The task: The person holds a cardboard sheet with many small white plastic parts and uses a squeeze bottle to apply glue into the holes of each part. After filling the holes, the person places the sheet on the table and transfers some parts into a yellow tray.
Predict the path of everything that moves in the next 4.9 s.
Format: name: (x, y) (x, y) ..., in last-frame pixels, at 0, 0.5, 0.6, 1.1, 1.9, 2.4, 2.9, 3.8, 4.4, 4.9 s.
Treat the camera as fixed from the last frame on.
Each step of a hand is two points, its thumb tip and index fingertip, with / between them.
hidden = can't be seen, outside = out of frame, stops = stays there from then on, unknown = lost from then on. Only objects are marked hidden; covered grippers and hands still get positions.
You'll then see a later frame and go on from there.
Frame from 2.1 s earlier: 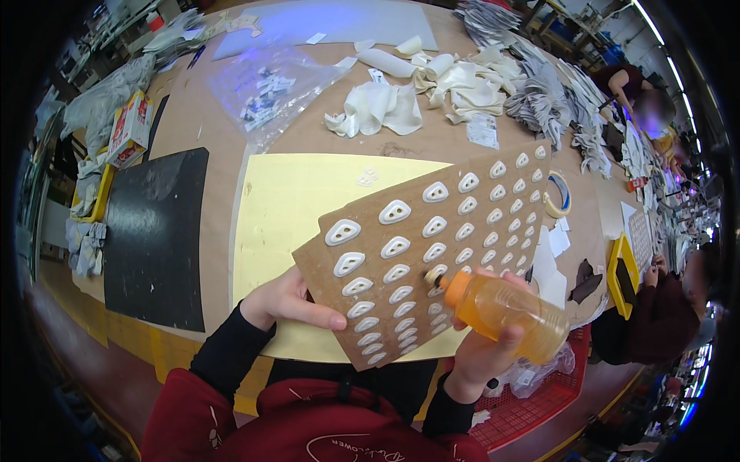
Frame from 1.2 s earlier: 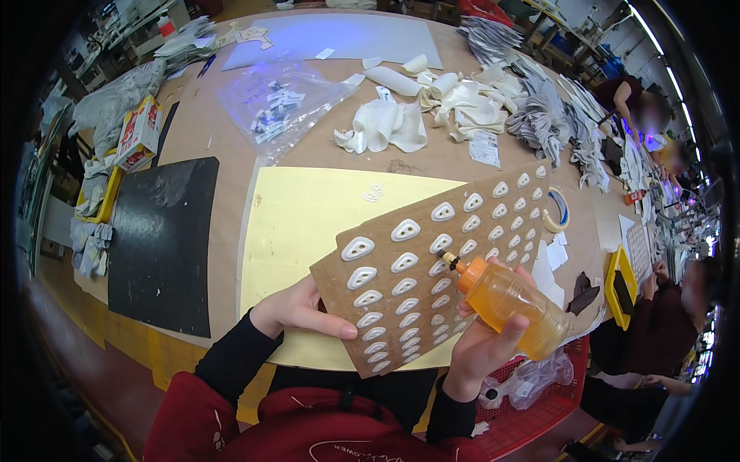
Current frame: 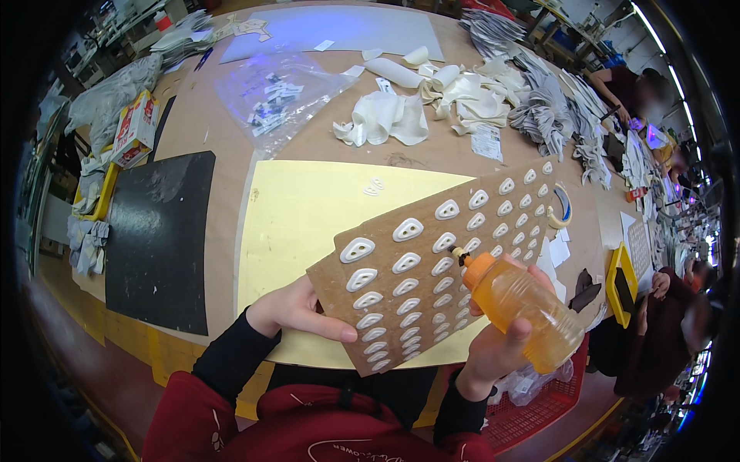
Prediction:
orange glue squeeze bottle: (520, 307) (537, 278) (535, 276) (525, 289) (542, 277) (538, 282) (553, 243) (572, 313) (500, 391) (500, 389)
right hand: (525, 324)/(534, 267) (566, 294)/(542, 240) (559, 294)/(540, 239) (544, 312)/(540, 240) (549, 289)/(554, 231) (549, 290)/(551, 235) (600, 255)/(556, 209) (613, 294)/(566, 279) (519, 405)/(500, 362) (519, 406)/(499, 361)

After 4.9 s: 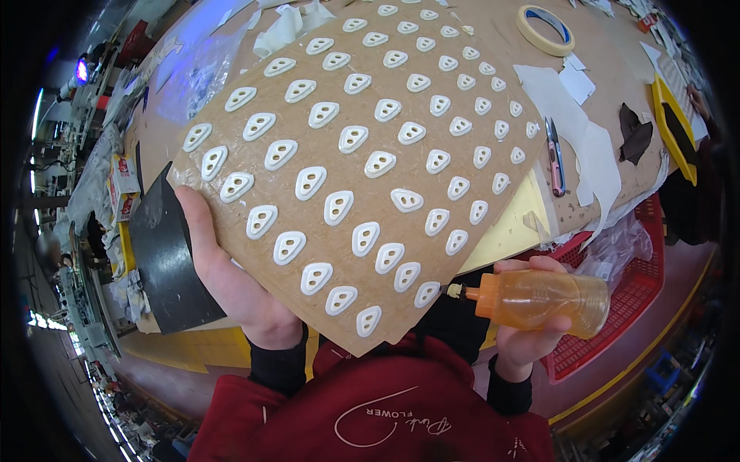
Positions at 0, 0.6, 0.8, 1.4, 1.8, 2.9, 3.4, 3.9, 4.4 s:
cardboard sheet with white plastic parts: (382, 141) (380, 144) (380, 147) (384, 150) (387, 149) (384, 150) (386, 153) stops
orange glue squeeze bottle: (541, 301) (529, 328) (522, 348) (527, 338) (534, 332) (526, 326) (514, 353) (535, 321) (549, 287)
left hand: (188, 196)/(235, 149) (186, 206)/(232, 154) (179, 212)/(228, 155) (174, 225)/(222, 161) (174, 224)/(218, 161) (178, 230)/(225, 164) (173, 239)/(222, 170) (172, 240)/(217, 172) unknown
right hand: (569, 330)/(537, 255) (545, 379)/(531, 277) (521, 397)/(531, 291) (486, 382)/(525, 279) (509, 384)/(532, 276) (539, 369)/(525, 273) (467, 406)/(514, 295) (497, 371)/(527, 260) (593, 298)/(536, 236)

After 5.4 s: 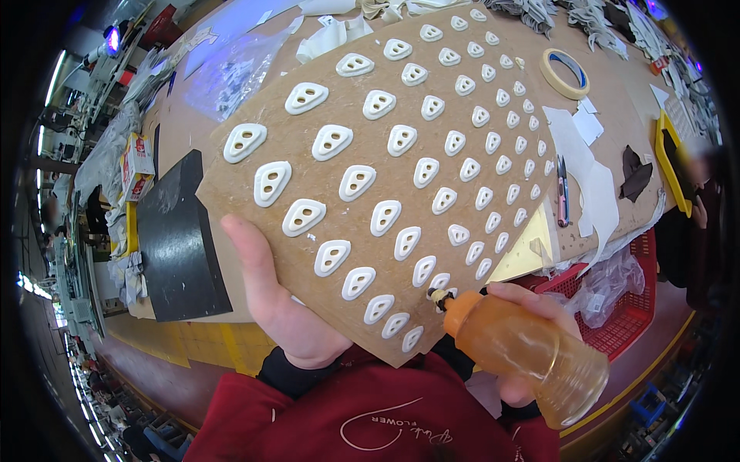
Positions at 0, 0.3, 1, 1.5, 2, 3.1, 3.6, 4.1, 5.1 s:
orange glue squeeze bottle: (525, 350) (539, 327) (538, 297) (534, 295) (519, 333) (541, 283) (535, 268) (524, 314) (531, 304)
right hand: (475, 402)/(523, 292) (486, 373)/(525, 266) (577, 313)/(520, 254) (557, 317)/(528, 242) (471, 389)/(513, 270) (595, 293)/(522, 232) (575, 282)/(526, 216) (534, 358)/(521, 241) (490, 342)/(532, 242)

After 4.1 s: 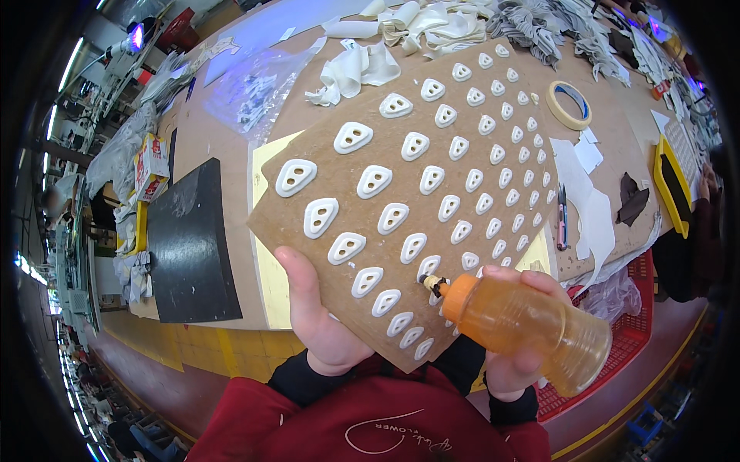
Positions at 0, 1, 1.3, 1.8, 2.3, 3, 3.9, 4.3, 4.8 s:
cardboard sheet with white plastic parts: (456, 209) (455, 209) (454, 209) (445, 203) (441, 204) (435, 204) (433, 203) (440, 213) (439, 213)
orange glue squeeze bottle: (526, 326) (532, 318) (519, 335) (557, 283) (590, 295) (511, 328) (607, 310) (523, 300) (515, 294)
right hand: (536, 359)/(524, 264) (496, 351)/(533, 265) (476, 383)/(521, 280) (591, 308)/(553, 232) (623, 299)/(579, 254) (515, 370)/(519, 276) (633, 326)/(614, 257) (543, 334)/(530, 251) (531, 321)/(516, 245)

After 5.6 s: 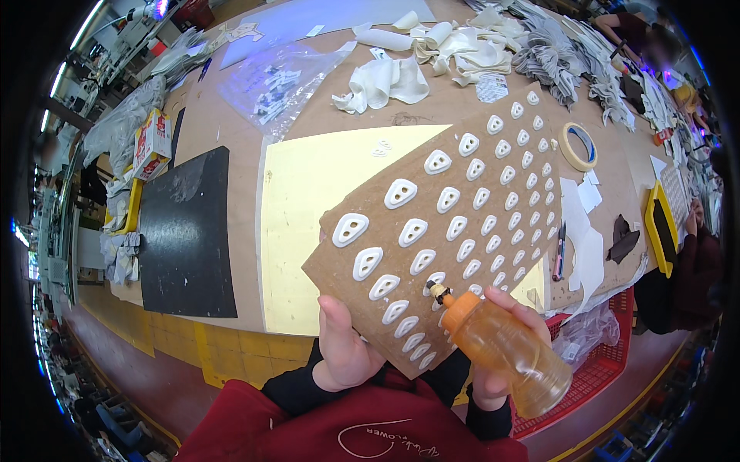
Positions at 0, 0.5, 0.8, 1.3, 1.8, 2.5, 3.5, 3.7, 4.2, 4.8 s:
orange glue squeeze bottle: (506, 349) (506, 351) (506, 351) (514, 338) (517, 343) (528, 312) (508, 352) (520, 340) (525, 334) (517, 344)
right hand: (470, 395)/(519, 305) (460, 393)/(516, 303) (458, 389)/(516, 302) (475, 379)/(525, 292) (484, 382)/(526, 298) (551, 340)/(535, 268) (480, 401)/(525, 300) (497, 383)/(528, 280) (503, 378)/(537, 282) (471, 390)/(526, 292)

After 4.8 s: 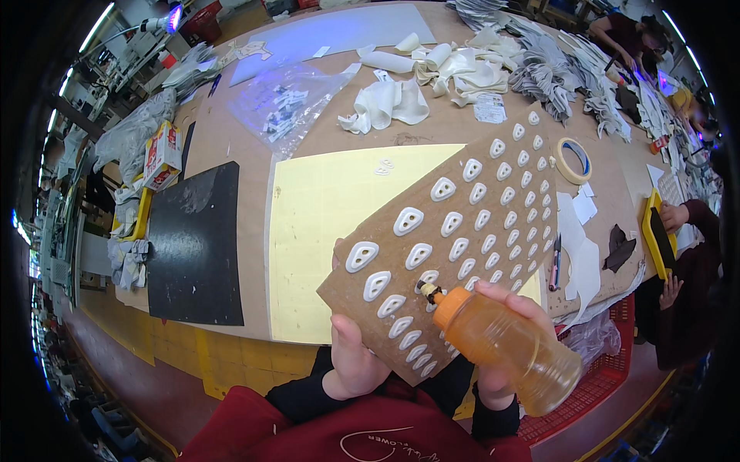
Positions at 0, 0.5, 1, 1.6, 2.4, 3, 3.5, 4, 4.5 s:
cardboard sheet with white plastic parts: (469, 260) (460, 251) (459, 212) (507, 244) (510, 243) hidden hidden hidden (515, 247)
orange glue squeeze bottle: (506, 344) (519, 329) (580, 339) (549, 330) (536, 323) (534, 343) (544, 328) (539, 339) (537, 341)
left hand: (330, 315)/(368, 259) (305, 285)/(347, 241) (293, 239)/(324, 196) (356, 328)/(383, 245) (367, 335)/(397, 251) unknown
right hand: (464, 388)/(513, 296) (527, 354)/(512, 284) (606, 349)/(579, 312) (570, 352)/(548, 294) (552, 348)/(535, 283) (504, 387)/(546, 300) (524, 360)/(549, 283) (520, 378)/(547, 298) (514, 380)/(546, 295)

